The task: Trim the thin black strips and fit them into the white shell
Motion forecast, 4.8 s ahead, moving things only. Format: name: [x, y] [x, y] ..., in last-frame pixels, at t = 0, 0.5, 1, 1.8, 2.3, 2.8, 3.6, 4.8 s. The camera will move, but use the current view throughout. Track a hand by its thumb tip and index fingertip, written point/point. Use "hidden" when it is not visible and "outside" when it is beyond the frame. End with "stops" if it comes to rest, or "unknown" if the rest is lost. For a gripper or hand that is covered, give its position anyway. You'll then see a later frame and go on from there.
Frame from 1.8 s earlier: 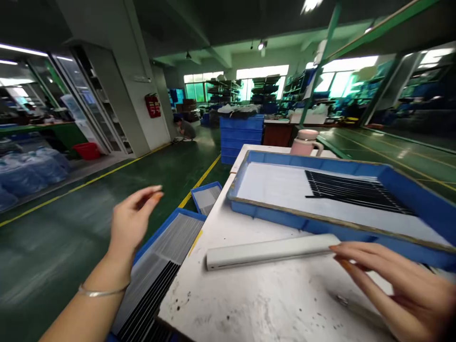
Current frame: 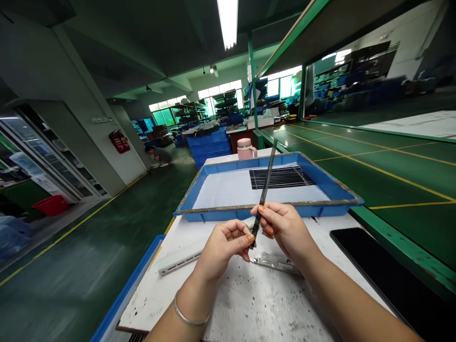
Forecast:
white model train shell with red stripe: [196, 252] [196, 252] [196, 252] [196, 252] [196, 252] [196, 252] [212, 249] [224, 273]
thin black strip: [264, 193] [257, 210] [256, 208] [258, 203] [258, 202] [286, 190] [275, 207] [255, 265]
left hand: [258, 235]/[249, 239] [255, 239]/[256, 249] [256, 245]/[260, 251] [254, 245]/[261, 252] [254, 246]/[261, 251] [237, 227]/[236, 221] [174, 275]/[173, 260] [173, 312]/[184, 292]
right hand: [255, 203]/[253, 213] [250, 207]/[250, 220] [248, 212]/[248, 223] [248, 211]/[248, 223] [248, 214]/[248, 224] [255, 206]/[254, 213] [241, 224]/[243, 238] [209, 292]/[211, 292]

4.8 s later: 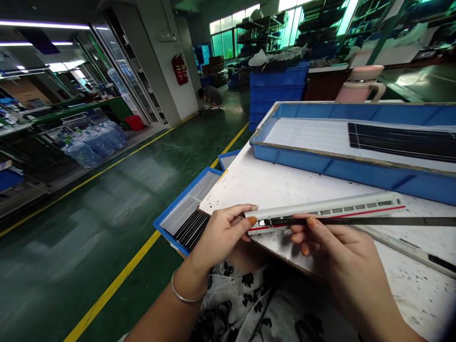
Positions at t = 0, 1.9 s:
white model train shell with red stripe: [324, 211] [294, 222]
thin black strip: [360, 221] [295, 221]
left hand: [259, 217]/[258, 209] [235, 213]/[229, 202]
right hand: [306, 219]/[293, 221] [407, 211]/[380, 206]

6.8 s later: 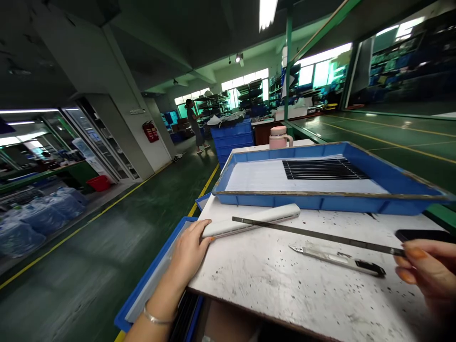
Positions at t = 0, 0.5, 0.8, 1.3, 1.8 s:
thin black strip: hidden [235, 266] [240, 291] [247, 328] outside
craft knife with clear handle: [338, 259] [338, 259] [338, 259] [314, 254] [285, 293]
left hand: [212, 234]/[214, 222] [201, 258]/[203, 244] unknown

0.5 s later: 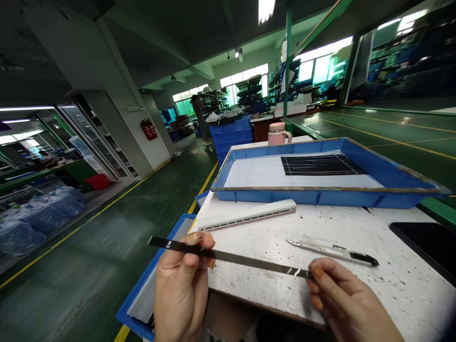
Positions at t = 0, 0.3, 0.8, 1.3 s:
thin black strip: [232, 257] [237, 282] [244, 317] outside
craft knife with clear handle: [333, 251] [333, 251] [308, 245] [279, 282]
right hand: [309, 265]/[307, 270] [323, 262]/[315, 254] [314, 252]/[318, 253] [284, 311]/[270, 287]

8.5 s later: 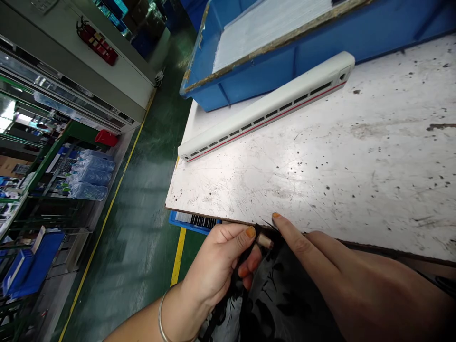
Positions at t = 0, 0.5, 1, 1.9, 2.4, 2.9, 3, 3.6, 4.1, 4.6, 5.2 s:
craft knife with clear handle: [278, 231] hidden hidden hidden hidden [298, 245] [298, 245] hidden hidden hidden hidden
left hand: [260, 227]/[263, 255] [267, 227]/[256, 261] [268, 228]/[257, 261] [261, 228]/[268, 250] [266, 228]/[263, 252] [259, 226]/[250, 252] [259, 227]/[242, 255] [261, 226]/[235, 254] [261, 226]/[236, 255] [260, 225]/[242, 253] [260, 224]/[235, 253]
right hand: [315, 270]/[276, 219] [312, 270]/[274, 222] [307, 258]/[277, 216] [307, 271]/[272, 219] [309, 269]/[273, 221] [299, 256]/[271, 216] [299, 254]/[270, 217] [300, 254]/[272, 216] [298, 259]/[271, 218] [299, 255]/[272, 216] [299, 253]/[273, 216]

